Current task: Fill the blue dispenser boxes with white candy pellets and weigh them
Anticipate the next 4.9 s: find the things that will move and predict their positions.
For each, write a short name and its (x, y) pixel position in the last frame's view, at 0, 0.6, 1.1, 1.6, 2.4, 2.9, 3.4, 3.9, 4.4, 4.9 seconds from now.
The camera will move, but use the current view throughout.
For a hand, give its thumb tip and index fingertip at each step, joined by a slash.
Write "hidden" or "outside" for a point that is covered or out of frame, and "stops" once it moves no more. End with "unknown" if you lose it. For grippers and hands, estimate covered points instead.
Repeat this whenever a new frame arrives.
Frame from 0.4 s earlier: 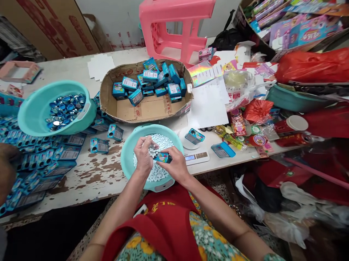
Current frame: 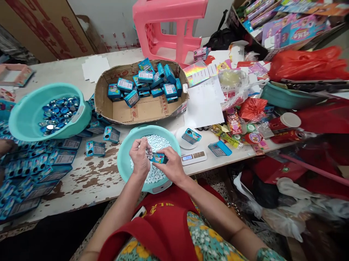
blue dispenser box: (158, 158) (165, 167) (187, 177) (208, 163) (189, 135) (189, 135) (189, 135) (190, 134) (160, 157) (158, 159)
blue dispenser box: (191, 136) (191, 136) (191, 136) (193, 135) (167, 150) (165, 155) (98, 159) (101, 163) stops
left hand: (145, 138)/(146, 146) (151, 145)/(148, 150) (159, 157)/(158, 158) (191, 137)/(194, 129) (147, 140)/(155, 137) (141, 150)/(142, 144) (101, 160)/(91, 160) (151, 163)/(149, 158) (139, 149)/(139, 154) (134, 141)/(137, 148)
right hand: (154, 162)/(156, 153) (164, 173)/(168, 161) (188, 182)/(193, 171) (209, 164)/(214, 158) (165, 154)/(167, 145) (159, 158)/(162, 150) (182, 147)/(191, 137) (188, 137)/(194, 131) (158, 162)/(160, 154) (156, 165)/(158, 155)

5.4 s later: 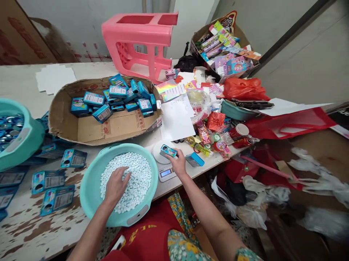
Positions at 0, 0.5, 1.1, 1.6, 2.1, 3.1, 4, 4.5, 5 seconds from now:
blue dispenser box: (168, 152) (169, 152) (169, 152) (169, 152) (169, 152) (169, 152) (169, 152) (113, 179) (39, 214)
blue dispenser box: (195, 159) (198, 161) (214, 180) (204, 177) (201, 176) (204, 175) (201, 177) (172, 174) (162, 177)
left hand: (131, 173)/(130, 168) (129, 172)/(129, 169) (152, 148)/(153, 146) (136, 183)/(135, 184) (156, 157)/(159, 158) (139, 184)/(139, 185) (163, 158)/(165, 149) unknown
right hand: (168, 154)/(172, 149) (196, 159)/(200, 154) (213, 184)/(214, 172) (204, 180)/(205, 172) (203, 177)/(203, 171) (207, 177)/(207, 172) (204, 179)/(204, 173) (172, 180)/(169, 167) (158, 177)/(157, 171)

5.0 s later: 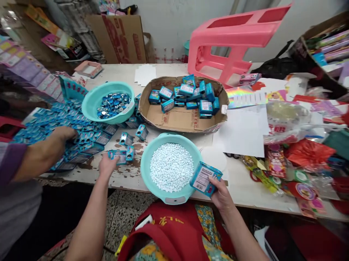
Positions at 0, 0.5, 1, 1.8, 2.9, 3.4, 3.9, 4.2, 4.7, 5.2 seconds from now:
blue dispenser box: (206, 179) (210, 180) (205, 181) (182, 172) (178, 166) (184, 168) (182, 167) (192, 167) (187, 164) (179, 168)
left hand: (118, 156)/(110, 155) (124, 152)/(119, 146) (180, 181)/(177, 172) (166, 153)/(168, 156) unknown
right hand: (209, 176)/(206, 170) (213, 175)/(210, 169) (206, 175)/(204, 170) (175, 178)/(180, 170) (176, 174)/(179, 166) (187, 177)/(189, 168) (182, 174)/(185, 166) (192, 174)/(195, 163) (187, 167)/(190, 159) (179, 172)/(179, 165)

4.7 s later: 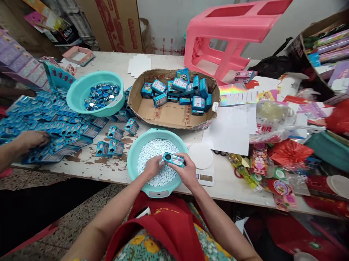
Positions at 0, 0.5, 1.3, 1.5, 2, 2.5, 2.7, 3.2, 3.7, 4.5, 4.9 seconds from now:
blue dispenser box: (174, 159) (166, 163) (165, 162) (165, 162) (164, 158) (166, 160) (171, 157) (207, 151) stops
blue dispenser box: (198, 104) (198, 104) (198, 104) (198, 104) (198, 104) (198, 104) (198, 104) (198, 104) (197, 101) (186, 128) (194, 154)
left hand: (164, 162)/(163, 161) (153, 146)/(154, 150) (154, 141)/(154, 147) (153, 140)/(153, 148) (155, 140)/(156, 148) (168, 143)/(165, 152) (162, 141)/(160, 148) (162, 167)/(152, 158) (165, 166)/(166, 163) (154, 148)/(156, 152) (153, 146)/(155, 148)
right hand: (171, 163)/(175, 155) (164, 167)/(164, 161) (162, 165)/(164, 158) (161, 164)/(163, 157) (162, 162)/(164, 155) (166, 163)/(166, 156) (170, 162)/(173, 154) (206, 151)/(212, 149) (189, 99)/(201, 95) (184, 134)/(180, 121) (215, 146)/(187, 143)

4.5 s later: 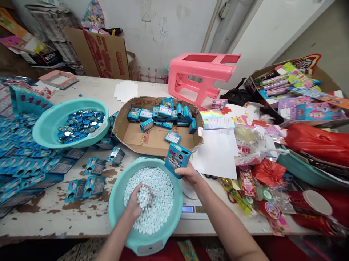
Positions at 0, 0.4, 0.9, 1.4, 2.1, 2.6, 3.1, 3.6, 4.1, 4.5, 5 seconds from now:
blue dispenser box: (178, 159) (189, 189) (176, 199) (159, 199) (159, 199) (159, 199) (176, 194) (166, 193) (160, 203) (163, 202) (163, 201)
left hand: (144, 185)/(146, 189) (143, 184)/(144, 186) (141, 182)/(143, 185) (144, 183)/(145, 185) (147, 186)/(148, 188) (149, 188)/(151, 194) (167, 203)/(166, 193) (152, 203)/(150, 203) (144, 187)/(144, 190) (149, 185)/(150, 192) (154, 185)/(153, 190)
right hand: (177, 173)/(171, 156) (210, 184)/(180, 179) (175, 211)/(178, 195) (156, 209)/(158, 198) (155, 210)/(158, 199) (155, 210)/(159, 199) (176, 209)/(181, 195) (164, 202)/(167, 191) (156, 213)/(158, 202) (158, 213)/(161, 202) (160, 211)/(162, 201)

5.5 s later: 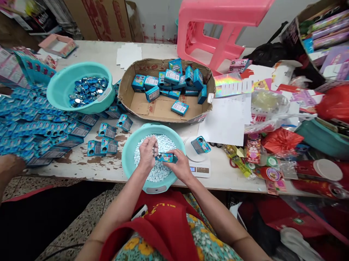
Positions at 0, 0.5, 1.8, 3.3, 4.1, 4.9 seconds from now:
blue dispenser box: (201, 145) (201, 145) (206, 145) (121, 138) stops
blue dispenser box: (166, 158) (174, 160) (228, 175) (206, 162) (204, 158) (167, 159)
left hand: (156, 138)/(156, 144) (147, 137)/(149, 142) (209, 141)/(203, 140) (120, 140)/(116, 142) (163, 170)/(160, 165) (151, 140)/(148, 145)
right hand: (164, 163)/(167, 155) (171, 165)/(175, 156) (228, 179)/(234, 174) (206, 165)/(212, 158) (205, 161)/(211, 155) (165, 163)/(167, 155)

